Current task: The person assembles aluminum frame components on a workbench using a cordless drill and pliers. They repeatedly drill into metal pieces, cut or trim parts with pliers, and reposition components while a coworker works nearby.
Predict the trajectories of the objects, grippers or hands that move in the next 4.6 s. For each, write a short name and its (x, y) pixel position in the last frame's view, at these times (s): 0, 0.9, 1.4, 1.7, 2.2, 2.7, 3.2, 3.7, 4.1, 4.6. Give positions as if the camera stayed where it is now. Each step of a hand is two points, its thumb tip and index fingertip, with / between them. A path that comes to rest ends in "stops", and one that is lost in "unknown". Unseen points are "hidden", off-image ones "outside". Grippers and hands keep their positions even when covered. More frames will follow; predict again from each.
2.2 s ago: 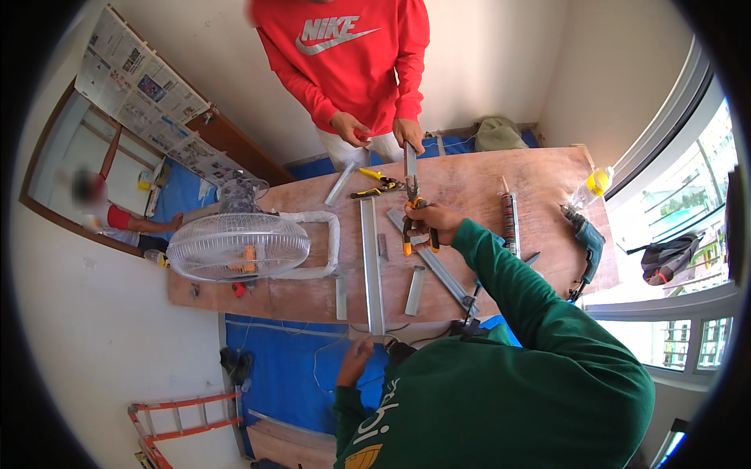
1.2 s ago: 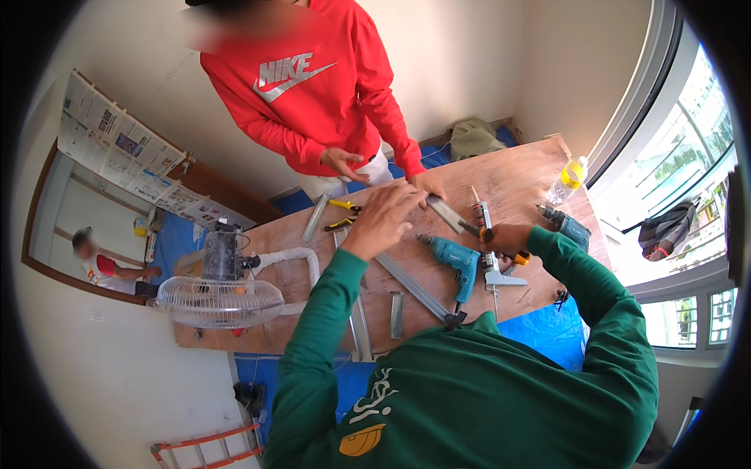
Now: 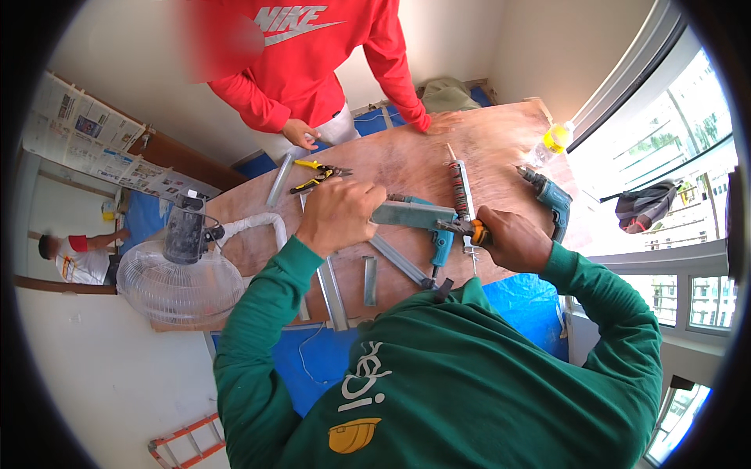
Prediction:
orange and black pliers: (472, 229) (481, 323) (462, 334) (455, 360) (419, 377) (447, 345) (419, 335) (424, 342) (426, 340) (429, 338)
short aluminum channel piece: (397, 213) (424, 324) (413, 314) (409, 330) (381, 338) (386, 315) (395, 312) (398, 327) (401, 327) (384, 311)
left hand: (369, 213)/(369, 206) (410, 333)/(407, 327) (398, 311)/(398, 305) (401, 339)/(400, 316) (388, 358)/(381, 325) (381, 327)/(375, 317) (384, 327)/(378, 317) (385, 359)/(385, 350) (384, 358)/(397, 347) (373, 340)/(376, 335)
right hand: (481, 243)/(481, 224) (482, 336)/(482, 330) (462, 337)/(466, 349) (445, 368)/(457, 380) (406, 390)/(419, 389) (437, 358)/(448, 350) (409, 347)/(424, 335) (416, 352)/(427, 343) (417, 348)/(428, 343) (419, 350)/(431, 334)

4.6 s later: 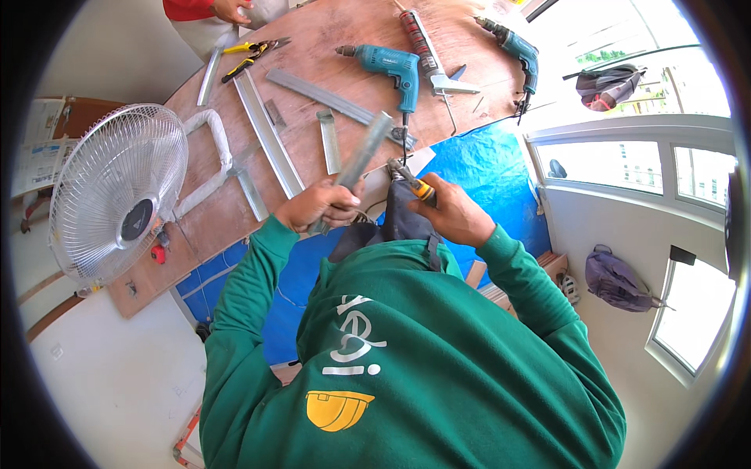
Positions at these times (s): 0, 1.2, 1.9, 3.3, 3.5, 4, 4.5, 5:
orange and black pliers: (420, 189) (413, 184) (416, 183) (423, 202) (408, 218) (387, 220) (380, 218) (370, 193)
short aluminum channel piece: (358, 158) (371, 164) (377, 170) (377, 181) (384, 178) (369, 179) (361, 175) (353, 169)
left hand: (353, 200)/(355, 195) (360, 205)/(360, 200) (370, 205)/(369, 189) (376, 150)/(372, 140) (388, 132)/(386, 120) (388, 118)/(373, 93) stops
right hand: (413, 205)/(421, 186) (405, 199)/(418, 185) (413, 200)/(418, 183) (419, 216)/(430, 212) (398, 227)/(406, 226) (386, 228)/(395, 226) (383, 226)/(385, 217) (371, 197)/(369, 187)

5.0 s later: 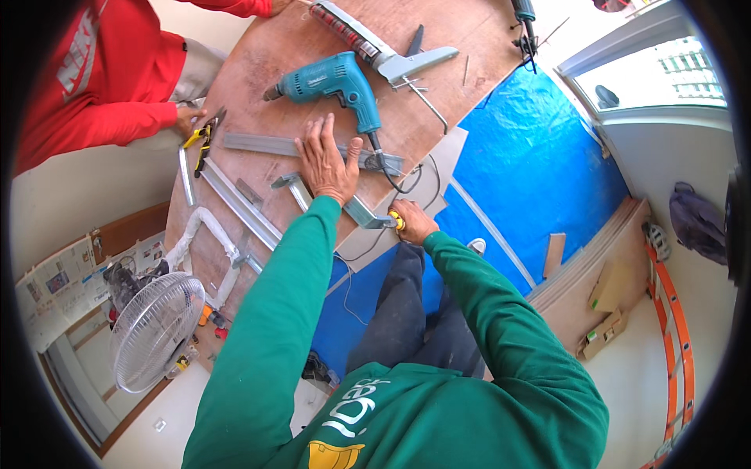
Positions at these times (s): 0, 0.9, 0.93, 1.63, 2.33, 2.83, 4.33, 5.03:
orange and black pliers: (395, 220) (425, 245) (425, 245) (409, 236) (433, 219) (407, 256) (229, 177) (302, 117)
short aluminum channel piece: (357, 210) (381, 200) (381, 199) (376, 179) (378, 151) (354, 181) (244, 167) (267, 212)
left hand: (360, 141)/(329, 116) (384, 208)/(381, 182) (384, 207)/(382, 183) (342, 158)/(383, 175) (353, 154)/(379, 172) (351, 209)/(357, 185) (264, 183)/(295, 173) (273, 224)/(291, 225)
right hand: (399, 223)/(391, 214) (420, 260)/(433, 266) (418, 260)/(434, 267) (395, 248)/(421, 266) (425, 229)/(439, 236) (412, 258)/(413, 263) (266, 191)/(283, 161) (309, 131)/(335, 110)

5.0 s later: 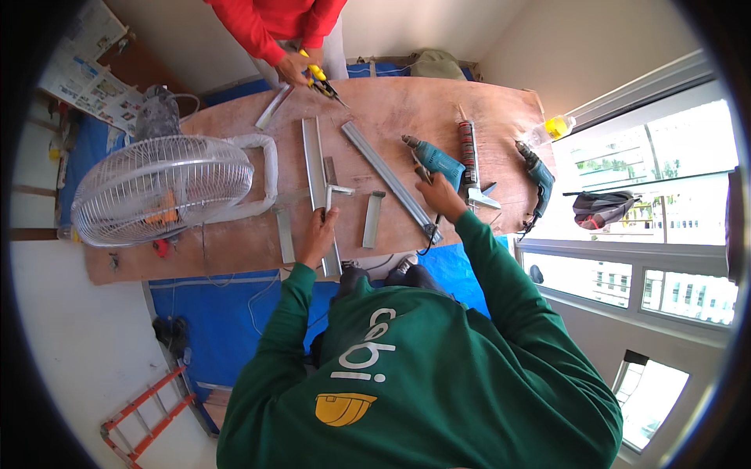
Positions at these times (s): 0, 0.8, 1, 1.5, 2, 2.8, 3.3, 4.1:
orange and black pliers: (424, 175) (379, 126) stops
short aluminum channel piece: (330, 196) (331, 222) (330, 210) (336, 208) (338, 203) (358, 240) (391, 239) (395, 233)
light teal power drill: (440, 162) (440, 162) (440, 162) (440, 162) (441, 165) (508, 174) (496, 209) (475, 225)
left hand: (334, 208)/(333, 217) (334, 242)/(325, 235) (326, 227)/(318, 220) (331, 220)/(316, 210) (341, 225)/(326, 213) (356, 254)/(350, 247) (384, 242)/(381, 237) (394, 239)/(386, 221)
right hand: (416, 183)/(429, 183) (462, 199)/(466, 206) (461, 208)/(455, 215) (456, 209)/(464, 204) (426, 183)/(439, 191) (494, 193)/(488, 187) (486, 226)/(484, 211) (471, 234)/(473, 204)

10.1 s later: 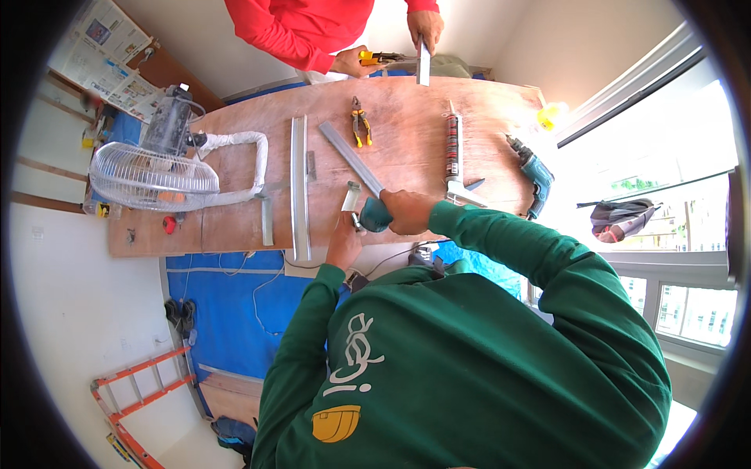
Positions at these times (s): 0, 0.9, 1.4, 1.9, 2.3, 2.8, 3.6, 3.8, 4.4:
light teal power drill: (377, 213) (376, 211) (376, 215) (377, 215) (378, 215) (377, 215) (377, 215) (377, 219) (430, 209)
right hand: (397, 223)/(390, 204) (396, 218)/(390, 202) (401, 223)/(394, 208) (398, 226)/(391, 207) (400, 224)/(392, 207) (399, 224)/(392, 206) (401, 225)/(392, 207) (398, 227)/(389, 210) (443, 228)/(445, 195)

